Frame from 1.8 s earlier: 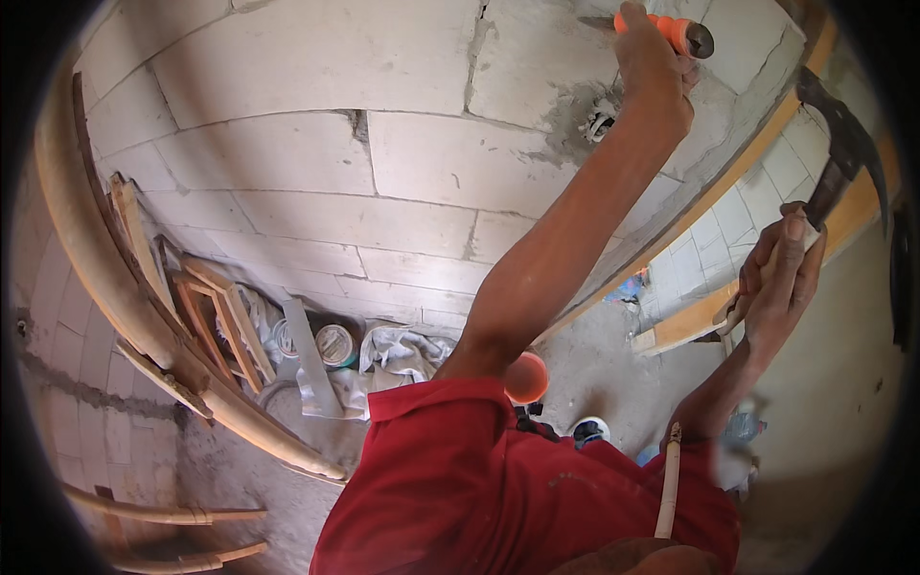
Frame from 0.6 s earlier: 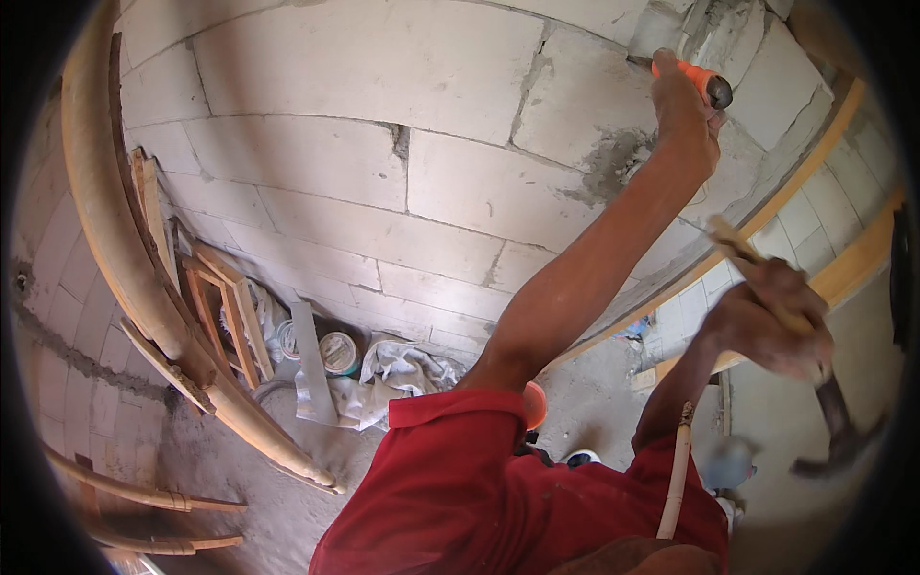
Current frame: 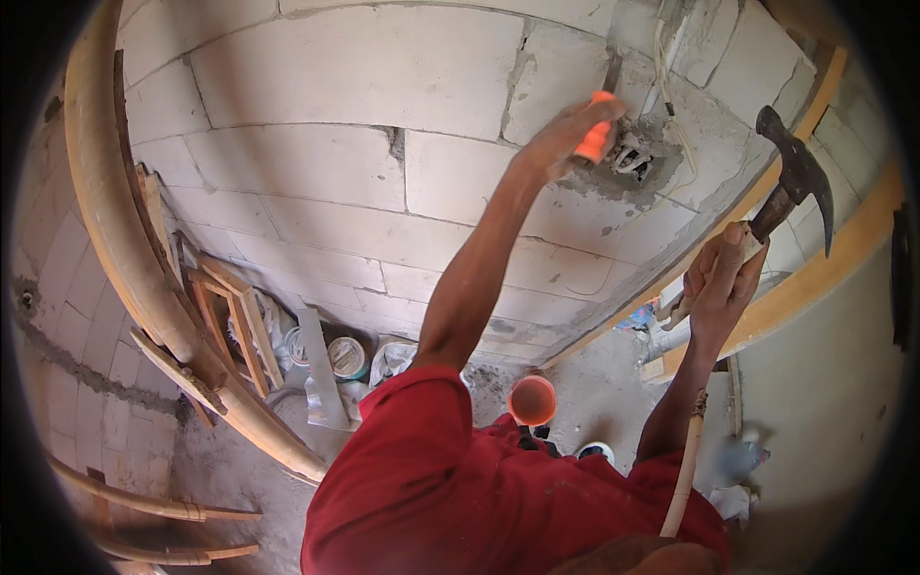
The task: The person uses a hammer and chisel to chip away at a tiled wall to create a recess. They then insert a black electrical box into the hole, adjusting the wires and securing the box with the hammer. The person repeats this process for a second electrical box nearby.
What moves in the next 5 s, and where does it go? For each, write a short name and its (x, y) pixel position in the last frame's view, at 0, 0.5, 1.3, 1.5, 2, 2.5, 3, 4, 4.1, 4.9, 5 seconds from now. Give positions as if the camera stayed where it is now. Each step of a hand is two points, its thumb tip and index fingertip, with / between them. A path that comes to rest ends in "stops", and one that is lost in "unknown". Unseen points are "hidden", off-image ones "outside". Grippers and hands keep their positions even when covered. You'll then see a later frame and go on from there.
claw hammer: (763, 224) (796, 247) (853, 268) (764, 198) (794, 259) (813, 274) (797, 283) (780, 328) (783, 329) (784, 315) (778, 311)
orange-handled chisel: (599, 115) (671, 95) (680, 60) (643, 85) (665, 120) (675, 135) (652, 81) (640, 85) (646, 102) (643, 119) (650, 131)
left hand: (620, 106)/(616, 126) (650, 64)/(673, 92) (649, 42)/(681, 60) (627, 58)/(649, 76) (653, 78)/(668, 106) (673, 101)/(686, 129) (621, 47)/(654, 70) (663, 107)/(632, 85) (670, 118)/(642, 98) (658, 138)/(640, 116) (657, 149)/(640, 118)
right hand: (732, 228)/(725, 228) (775, 249)/(759, 247) (814, 217)/(777, 228) (741, 196)/(733, 195) (783, 259)/(762, 261) (802, 277)/(778, 279) (789, 287)/(762, 302) (767, 329)/(750, 325) (770, 330)/(751, 326) (772, 322)/(749, 327) (767, 316)/(744, 322)

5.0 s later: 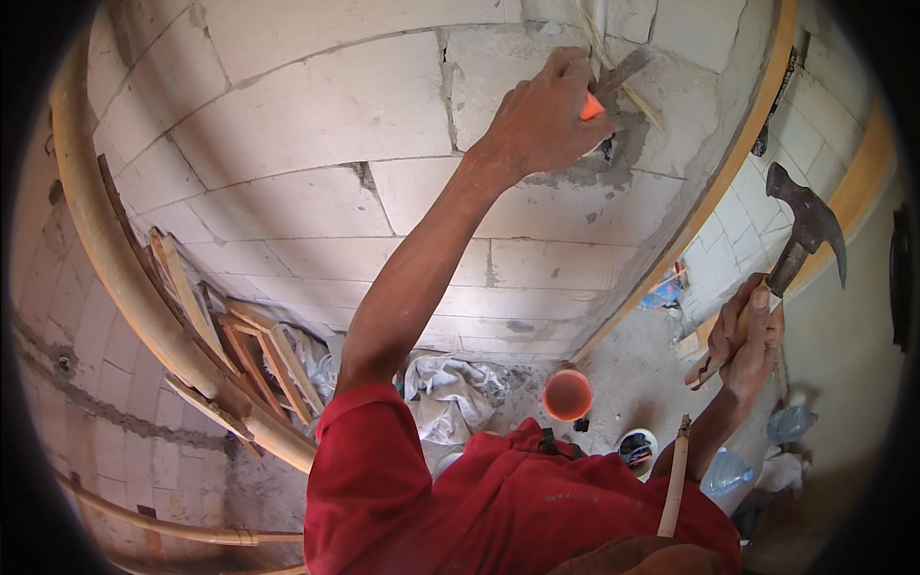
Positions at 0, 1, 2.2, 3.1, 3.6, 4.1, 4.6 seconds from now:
claw hammer: (781, 277) (764, 257) (813, 128) (739, 153) (784, 284) (689, 410) (598, 465)
orange-handled chisel: (592, 103) (656, 71) (666, 2) (646, 61) (578, 89) (490, 106) (565, 433)
left hand: (604, 121)/(580, 92) (605, 24)/(620, 53) (559, 2)/outside (569, 40)/(596, 44) (570, 65)/(576, 80) (513, 103)/(522, 99) (535, 455)/(529, 458)
right hand: (767, 286)/(742, 295) (743, 270)/(729, 266) (726, 100)/(755, 83) (703, 170)/(725, 176) (766, 303)/(767, 299) (681, 418)/(677, 430) (595, 471)/(601, 473)

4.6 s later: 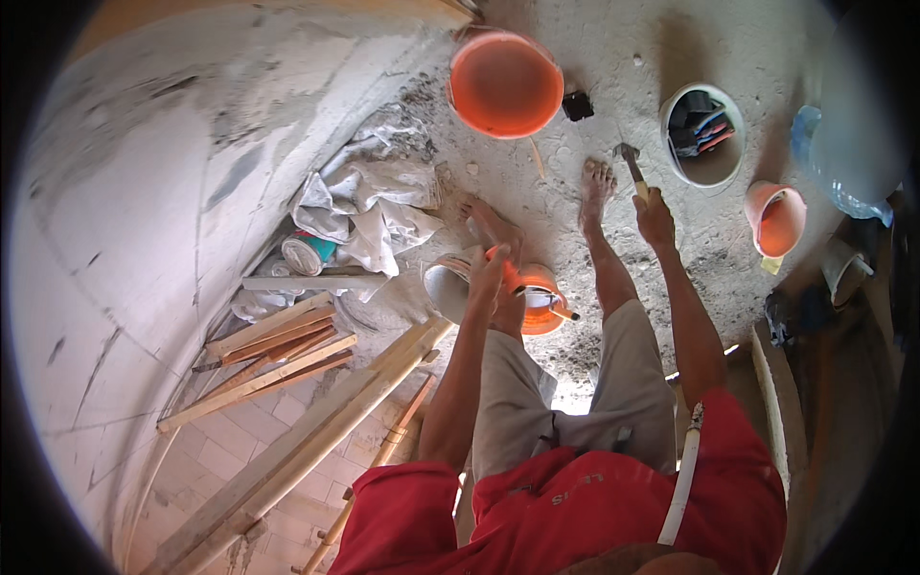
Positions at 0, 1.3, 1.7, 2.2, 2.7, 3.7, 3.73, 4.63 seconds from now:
orange-handled chisel: (500, 262) (443, 317) hidden hidden hidden hidden hidden hidden
black electrical box: (578, 105) (482, 288) hidden hidden hidden hidden hidden hidden
left hand: (508, 250)/(505, 252) (426, 344)/(420, 322) (149, 521)/(174, 526) unknown
right hand: (639, 200)/(651, 196) (494, 340)/(491, 204) unknown

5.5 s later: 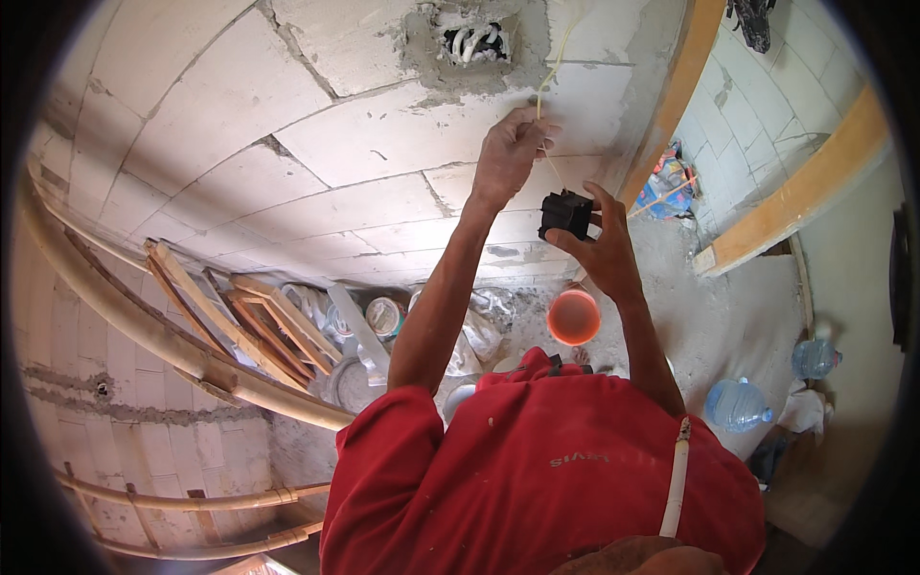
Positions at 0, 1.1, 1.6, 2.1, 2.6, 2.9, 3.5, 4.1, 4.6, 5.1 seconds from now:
black electrical box: (566, 217) (557, 186) (598, 118) (616, 124) (576, 71) (520, 59) outside outside outside outside
yellow wire taped to white cable: (546, 82) (570, 93) (606, 60) (606, 19) (550, 24) (498, 26) outside (503, 7) (373, 70) (373, 70)
left hand: (548, 124)/(550, 119) (546, 108)/(550, 95) outside outside outside/(527, 6) outside/(501, 1) outside outside outside outside
right hand: (553, 237)/(589, 184) (539, 213)/(579, 153) (572, 143)/(623, 91) (600, 157)/(634, 96) (559, 119)/(598, 39) (511, 101)/(525, 18) outside outside outside outside

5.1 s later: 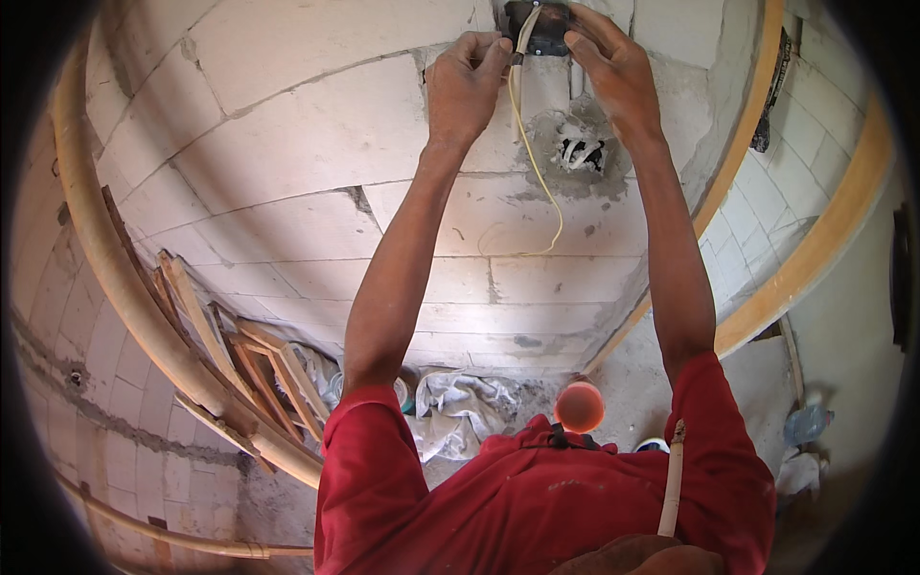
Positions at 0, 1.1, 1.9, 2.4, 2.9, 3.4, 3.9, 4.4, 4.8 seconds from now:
left hand: (513, 44)/(504, 45) outside/(507, 3) (501, 65)/outside (501, 55)/outside (511, 56)/outside (521, 56)/outside (502, 55)/outside (509, 61)/outside (516, 49)/(531, 0)
right hand: (571, 36)/(568, 12) (572, 34)/(576, 16) (569, 20)/(573, 7) (566, 23)/(570, 15) (573, 25)/(579, 42) (566, 64)/(572, 60) (549, 56)/(557, 49) (556, 52)/(559, 49) (560, 31)/(565, 25)

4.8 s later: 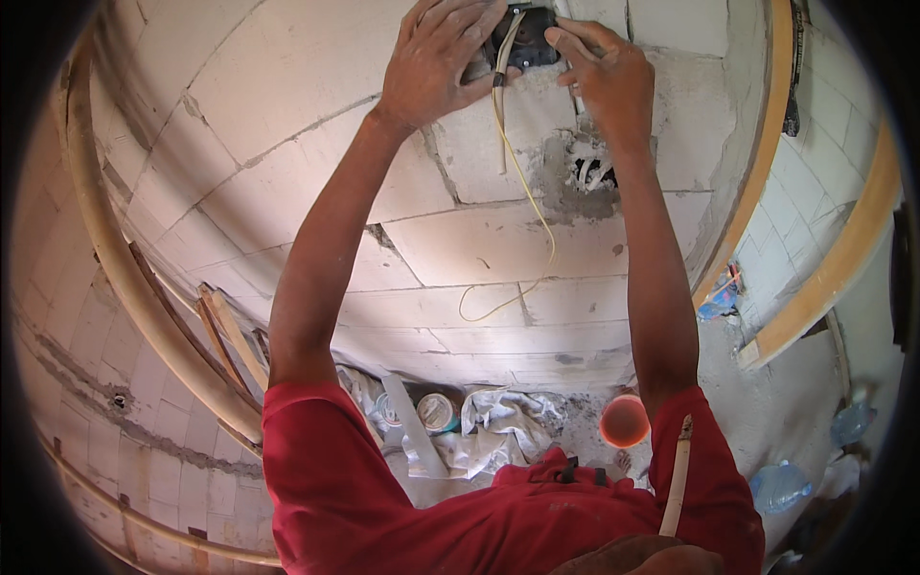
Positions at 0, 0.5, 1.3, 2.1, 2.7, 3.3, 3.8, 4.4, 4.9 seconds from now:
black electrical box: (523, 37) (515, 40) (520, 69) hidden hidden (447, 107) (462, 112) (436, 97) (461, 94)
yellow wire taped to white cable: (528, 190) (528, 190) (528, 190) (528, 190) (528, 190) (528, 190) (528, 190) (528, 190) (626, 181)
left hand: (508, 65)/(511, 9) (485, 32)/outside (495, 20)/(483, 12) (488, 21)/outside (491, 24)/outside (476, 453)/(423, 447) (457, 569)/(453, 540) (161, 517)/(188, 549) (494, 21)/(477, 18)
right hand: (550, 37)/(556, 29) (553, 38)/(559, 37) (576, 40)/(587, 50) (529, 238)/(520, 226) (587, 281)/(576, 244) (657, 201)/(653, 185) (571, 29)/(573, 30) (535, 17)/(562, 31) (564, 26)/(595, 28)

